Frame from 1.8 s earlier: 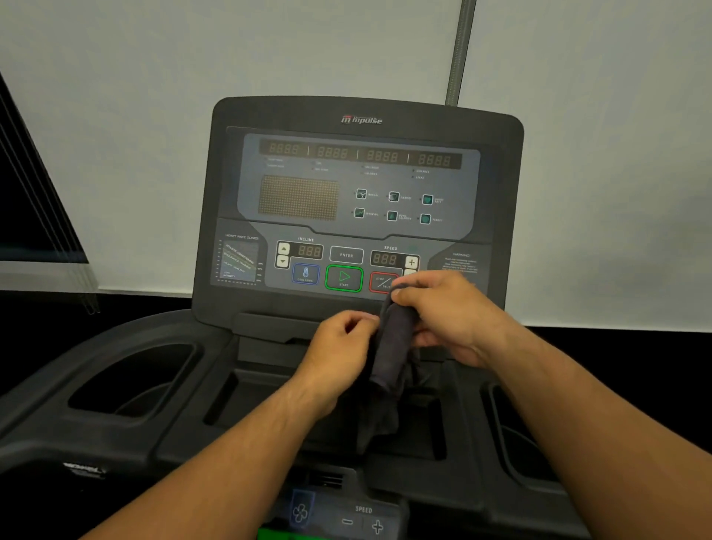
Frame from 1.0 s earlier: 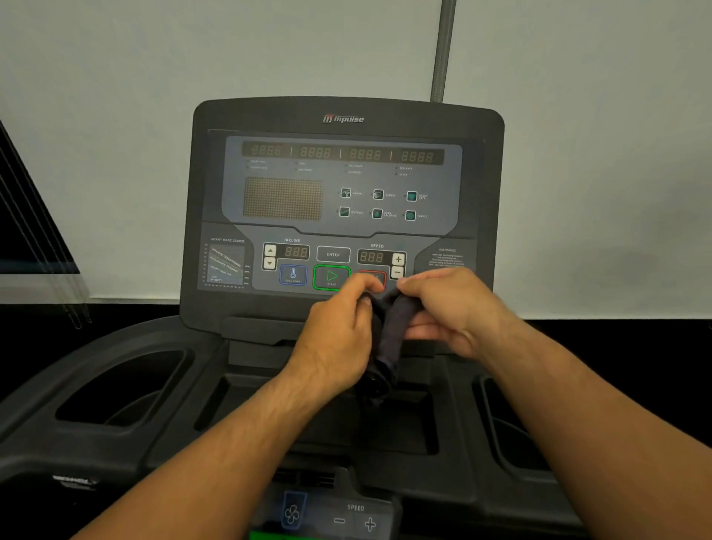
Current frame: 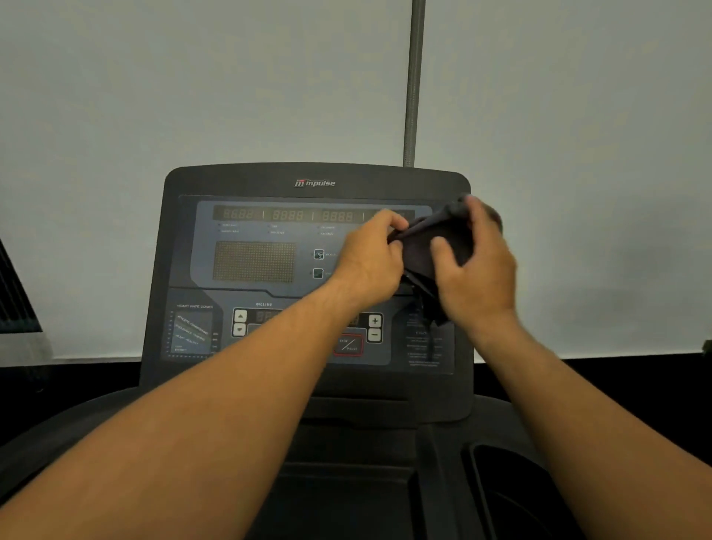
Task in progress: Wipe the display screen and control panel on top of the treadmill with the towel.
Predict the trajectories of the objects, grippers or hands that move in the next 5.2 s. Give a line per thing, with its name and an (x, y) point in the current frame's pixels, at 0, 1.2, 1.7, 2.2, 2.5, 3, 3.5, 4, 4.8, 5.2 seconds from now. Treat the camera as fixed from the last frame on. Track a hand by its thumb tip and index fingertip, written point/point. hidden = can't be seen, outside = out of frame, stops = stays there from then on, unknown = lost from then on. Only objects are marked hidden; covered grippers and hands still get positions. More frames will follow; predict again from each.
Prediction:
dark gray towel: (432, 251) (424, 195) (433, 201) (418, 329) (430, 206) (402, 290) (363, 276) (375, 223) (350, 246) (346, 213)
left hand: (393, 239)/(407, 226) (338, 183)/(337, 158) (334, 182)/(337, 157) (337, 181)/(338, 157) (338, 181)/(337, 158) (337, 178)/(338, 160) (326, 175)/(333, 164) (327, 177)/(333, 169) (273, 172)/(271, 180) (272, 171)/(275, 164)
right hand: (440, 237)/(465, 195) (385, 208)/(396, 172) (386, 221)/(407, 180) (392, 365)/(386, 320) (388, 221)/(403, 182) (384, 324)/(372, 282) (323, 299)/(335, 257) (339, 246)/(346, 210) (314, 269)/(324, 232) (313, 228)/(332, 191)

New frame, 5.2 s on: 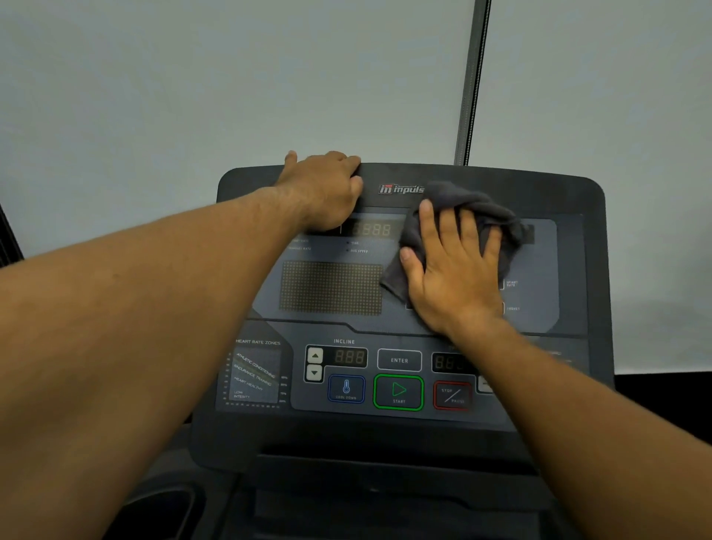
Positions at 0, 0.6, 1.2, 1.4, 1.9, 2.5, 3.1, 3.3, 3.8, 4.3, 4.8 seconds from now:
dark gray towel: (451, 228) (430, 240) (413, 316) (398, 260) (375, 260) (334, 195) (314, 259) (295, 202) (235, 286) (257, 275) (306, 276)
left hand: (355, 174)/(351, 165) (356, 178)/(352, 173) (348, 177)/(352, 170) (315, 172)/(315, 146) (266, 180)/(271, 175) (264, 177)/(273, 158) (250, 178)/(266, 182) (231, 174)/(251, 149) (207, 188)/(231, 182) (174, 218)/(188, 194) (211, 254)/(214, 227)
right hand: (407, 246)/(429, 200) (384, 257)/(397, 211) (367, 344)/(379, 295) (356, 286)/(363, 240) (332, 279)/(350, 230) (292, 211)/(303, 166) (271, 286)/(278, 240) (250, 221)/(260, 175) (191, 319)/(195, 270) (209, 300)/(227, 249) (264, 302)/(278, 253)

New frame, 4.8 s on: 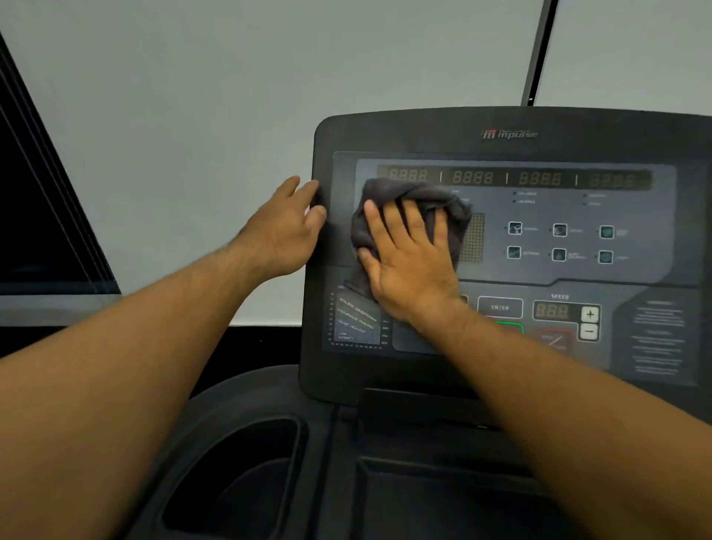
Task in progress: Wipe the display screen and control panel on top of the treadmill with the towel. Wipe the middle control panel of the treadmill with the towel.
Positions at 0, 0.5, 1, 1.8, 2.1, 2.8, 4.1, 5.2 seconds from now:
dark gray towel: (406, 225) (418, 293) (379, 323) (399, 321) (523, 330) (397, 324) outside outside
left hand: (322, 201)/(316, 176) (344, 226)/(321, 203) (341, 227)/(322, 216) (344, 225)/(318, 204) (346, 224)/(318, 205) (347, 228)/(321, 204) outside outside
right hand: (365, 250)/(376, 203) (398, 333)/(386, 288) (354, 366)/(341, 316) (376, 373)/(359, 323) (514, 383)/(481, 337) (407, 376)/(376, 346) outside outside

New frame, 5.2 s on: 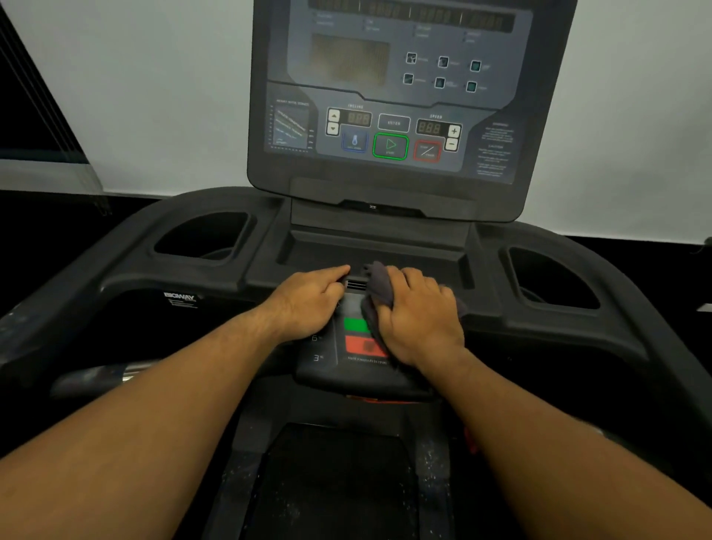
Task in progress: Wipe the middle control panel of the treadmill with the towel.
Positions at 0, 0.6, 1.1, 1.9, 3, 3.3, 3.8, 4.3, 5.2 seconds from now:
dark gray towel: (382, 295) (359, 292) (353, 319) (382, 286) (319, 291) (322, 290) (348, 289) (363, 347) (391, 315)
left hand: (339, 280)/(348, 262) (309, 277)/(324, 278) (302, 259)/(325, 270) (299, 258)/(310, 278) (252, 239)/(272, 252) (257, 237)/(279, 247) (267, 251)/(282, 265) (310, 255)/(320, 279) (315, 270)/(318, 298)
right hand: (371, 293)/(387, 267) (349, 289)/(357, 265) (326, 354)/(335, 302) (375, 274)/(401, 281) (286, 313)/(282, 294) (309, 285)/(324, 277) (324, 291)/(334, 262) (360, 411)/(336, 350) (348, 345)/(361, 294)

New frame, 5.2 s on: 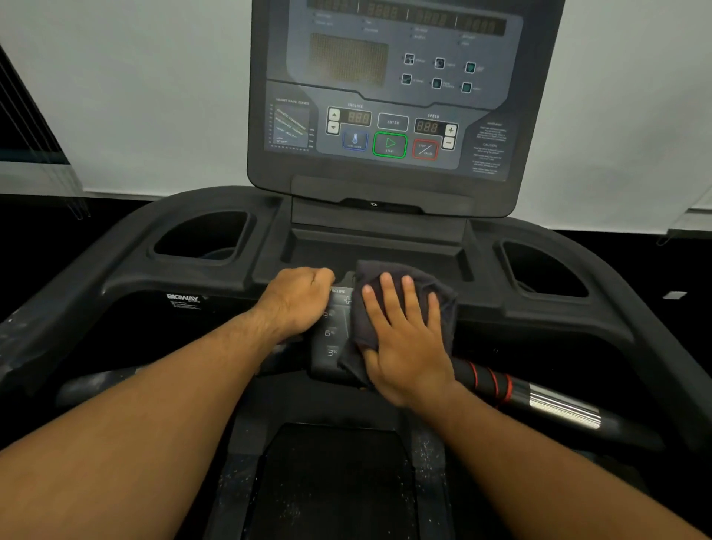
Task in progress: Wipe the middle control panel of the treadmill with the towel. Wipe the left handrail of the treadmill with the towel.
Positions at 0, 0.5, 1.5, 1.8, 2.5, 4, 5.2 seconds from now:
dark gray towel: (400, 308) (358, 331) (292, 291) (221, 352) (234, 359) (161, 373) (75, 382)
left hand: (326, 267)/(327, 294) (323, 262)/(332, 289) (202, 289)/(200, 321) (179, 364)/(186, 357) (193, 388)/(196, 363) (18, 281)/(2, 321) (6, 281)/(0, 317)
right hand: (360, 339)/(369, 289) (322, 377)/(331, 323) (278, 268)/(293, 282) (220, 366)/(230, 350) (246, 367)/(240, 347) (143, 404)/(136, 358) (49, 385)/(91, 377)

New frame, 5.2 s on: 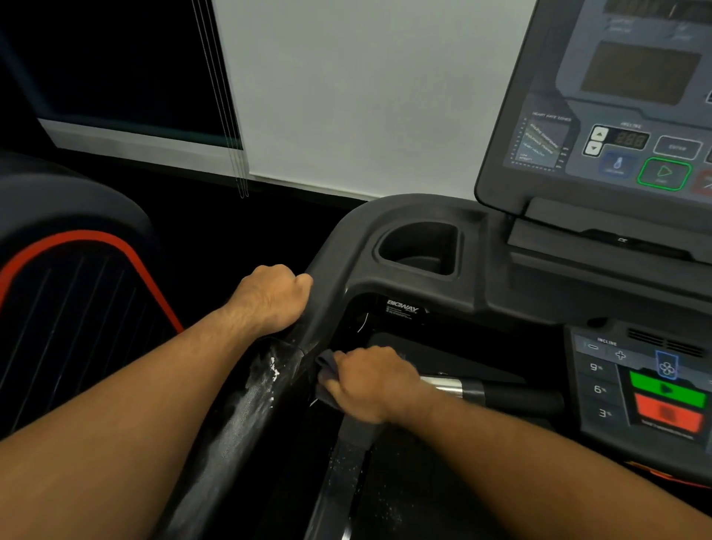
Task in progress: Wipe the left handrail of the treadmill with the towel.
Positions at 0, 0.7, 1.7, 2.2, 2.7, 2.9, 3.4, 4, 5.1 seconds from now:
dark gray towel: (332, 374) (369, 374) (341, 244) (276, 335) (252, 355) (230, 396) (246, 376) (239, 365) (186, 486)
left hand: (298, 272)/(289, 304) (296, 273)/(292, 304) (285, 262)/(296, 283) (206, 265)/(227, 277) (183, 297)/(210, 309) (199, 302)/(225, 315) (206, 311)/(234, 320) (201, 294)/(229, 309) (189, 321)/(219, 329)
right hand: (320, 374)/(337, 370) (341, 429)/(341, 379) (324, 244)/(338, 226) (251, 369)/(245, 345) (195, 389)/(225, 387) (175, 456)/(172, 424) (202, 411)/(199, 384) (239, 314)/(229, 315) outside/(95, 539)

